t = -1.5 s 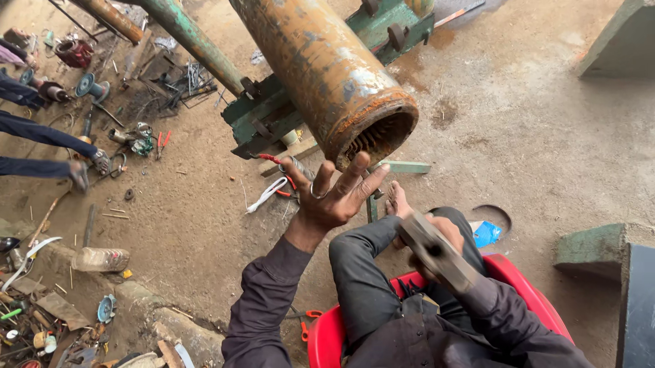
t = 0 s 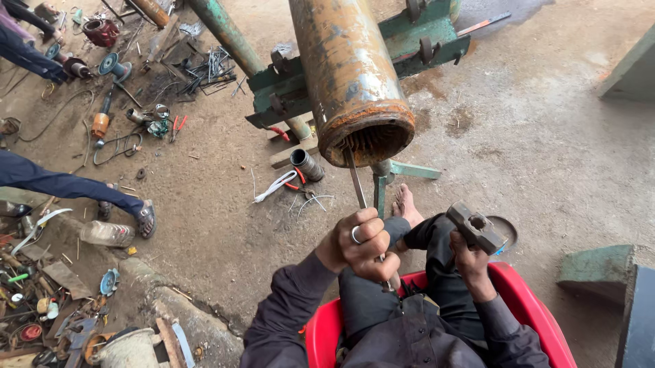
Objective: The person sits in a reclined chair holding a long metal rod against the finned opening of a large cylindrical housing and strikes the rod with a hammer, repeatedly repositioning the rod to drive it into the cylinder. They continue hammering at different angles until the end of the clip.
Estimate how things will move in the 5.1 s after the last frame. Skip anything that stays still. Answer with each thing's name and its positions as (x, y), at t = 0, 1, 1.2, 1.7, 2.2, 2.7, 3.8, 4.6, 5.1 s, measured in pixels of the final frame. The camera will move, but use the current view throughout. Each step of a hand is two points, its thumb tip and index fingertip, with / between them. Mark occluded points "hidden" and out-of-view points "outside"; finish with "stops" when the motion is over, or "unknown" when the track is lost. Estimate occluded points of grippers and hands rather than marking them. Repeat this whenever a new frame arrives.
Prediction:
short-handled sledge hammer: (475, 230) (497, 239) (498, 239) (510, 235) (509, 236) (509, 238) (465, 245) stops
long flat metal rod: (369, 217) (371, 187) (385, 211) (409, 268) (383, 191) (397, 213) (382, 192) stops
left hand: (410, 281)/(389, 255) (401, 194)/(392, 184) (430, 248)/(420, 230) outside (411, 200)/(404, 192) outside (401, 217)/(406, 196) (371, 264)/(371, 236) (381, 262)/(393, 247)
right hand: (450, 219)/(449, 226) (468, 226)/(463, 223) (470, 224)/(465, 224) (481, 221)/(476, 236) (481, 222)/(476, 221) (479, 229)/(474, 228) (435, 240)/(441, 232) (436, 245)/(444, 231) (439, 241)/(449, 225)

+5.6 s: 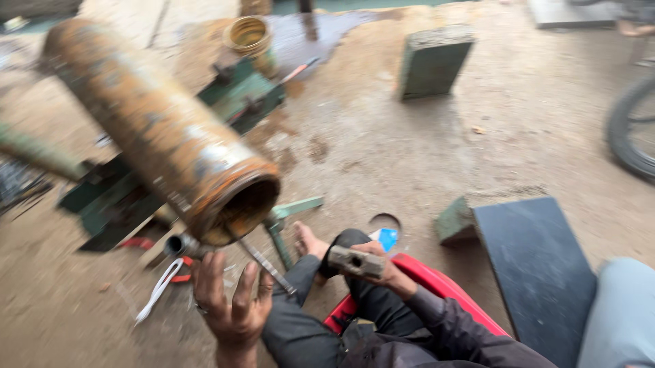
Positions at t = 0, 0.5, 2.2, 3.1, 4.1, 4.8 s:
short-handled sledge hammer: (356, 263) (357, 261) (363, 280) (351, 298) (371, 274) (364, 235)
long flat metal rod: (262, 261) (272, 266) (303, 298) (261, 254) (255, 277) (299, 314)
left hand: (267, 268)/(250, 266) (304, 257)/(303, 244) (297, 265)/(291, 256) (297, 265)/(280, 269) (320, 298)/(286, 301) outside
right hand: (338, 272)/(339, 263) (348, 271)/(350, 258) (347, 281)/(345, 270) (340, 300)/(350, 285) (349, 270)/(343, 265) (335, 240)/(342, 246)

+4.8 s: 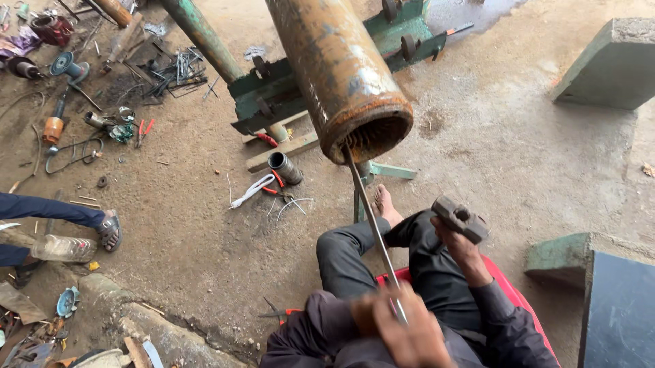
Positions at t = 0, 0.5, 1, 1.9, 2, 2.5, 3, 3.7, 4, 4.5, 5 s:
short-handled sledge hammer: (460, 220) (474, 219) (474, 228) (472, 225) (471, 227) (458, 233) (452, 242) (459, 259) (519, 350) outside (470, 349)
long flat metal rod: (381, 250) (397, 264) (393, 262) (401, 259) (402, 259) (402, 260) (393, 262) (400, 251) (397, 235) (405, 229) (399, 218)
left hand: (443, 345)/(414, 331) outside outside outside outside outside outside (437, 340)/(427, 304) (434, 316)/(407, 273) (456, 278)/(425, 270) (447, 262)/(418, 255)
right hand: (427, 212)/(431, 221) (440, 208)/(445, 227) (441, 216)/(445, 232) (439, 216)/(442, 232) (438, 217)/(440, 232) (427, 227)/(429, 228) (419, 238)/(424, 236) (425, 247)/(431, 248) (471, 324)/(480, 326) (482, 362)/(492, 367) (454, 327)/(463, 316)

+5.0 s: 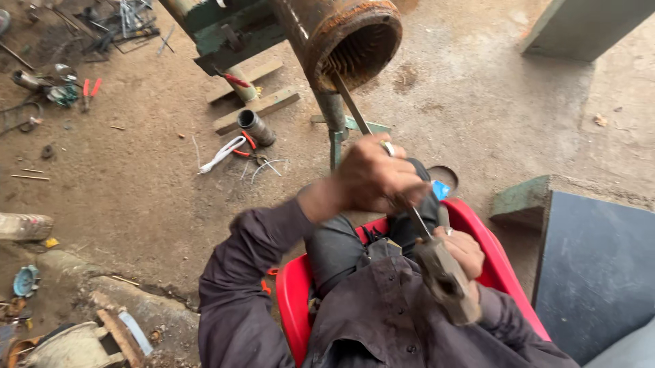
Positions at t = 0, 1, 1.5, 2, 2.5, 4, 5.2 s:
short-handled sledge hammer: (446, 280) (484, 296) (480, 304) (422, 228) (438, 240) (420, 208) (441, 219)
long flat metal rod: (382, 156) (375, 145) (373, 144) (370, 134) (369, 131) (353, 115) (371, 172)
left hand: (429, 195)/(400, 193) (407, 178)/(408, 167) (403, 178)/(410, 158) (394, 157)/(398, 136) (385, 143)/(391, 126) (364, 123)/(378, 99) (403, 236)/(407, 235)
right hand: (431, 262)/(440, 252) (439, 248)/(445, 260) (434, 249)/(440, 248) (401, 219)/(406, 216) (403, 199)/(416, 209) (386, 179)/(390, 175) (415, 202)/(423, 210)

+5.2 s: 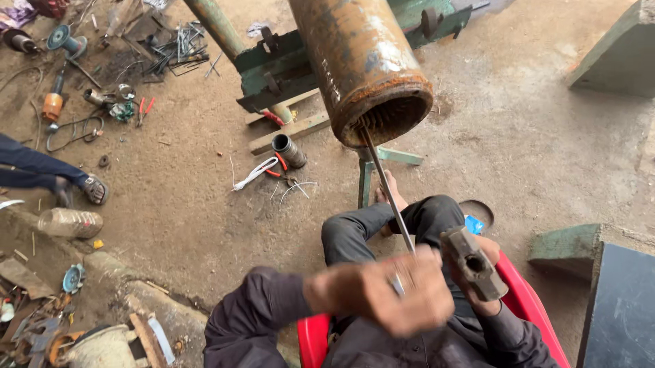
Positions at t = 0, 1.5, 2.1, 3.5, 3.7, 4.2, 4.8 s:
short-handled sledge hammer: (473, 264) (506, 273) outside outside outside outside outside
long flat metal rod: (399, 219) (452, 261) (553, 211) (513, 249) (504, 239) (499, 205) (497, 222)
left hand: (430, 290)/(435, 290) (514, 356)/(510, 340) outside/(643, 255) (555, 291)/(567, 281) (549, 282)/(568, 280) (572, 279)/(568, 256) (539, 265)/(554, 259)
right hand: (445, 243)/(454, 252) (468, 253)/(475, 271) outside/(643, 352) outside outside (606, 360)/(583, 363) outside/(597, 364)

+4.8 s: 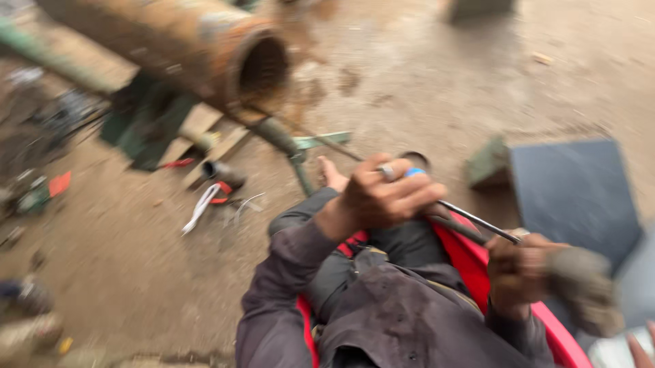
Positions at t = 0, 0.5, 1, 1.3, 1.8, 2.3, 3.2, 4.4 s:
short-handled sledge hammer: (581, 289) (529, 263) (531, 309) (519, 314) outside (587, 311) (491, 314) (480, 306)
long flat metal rod: (387, 174) (385, 181) (359, 195) (353, 197) (353, 188) (350, 187) (342, 190) (331, 188)
left hand: (432, 197)/(440, 187) (430, 208)/(420, 187) (416, 232)/(403, 211) (406, 233)/(396, 213) (408, 226)/(393, 205) (405, 231)/(394, 209) (397, 234)/(380, 212) (366, 216)/(350, 192)
right hand: (547, 249)/(523, 255) (486, 243)/(486, 250) (483, 288)/(479, 285) (464, 273)/(468, 279) (606, 233)/(614, 231) unknown

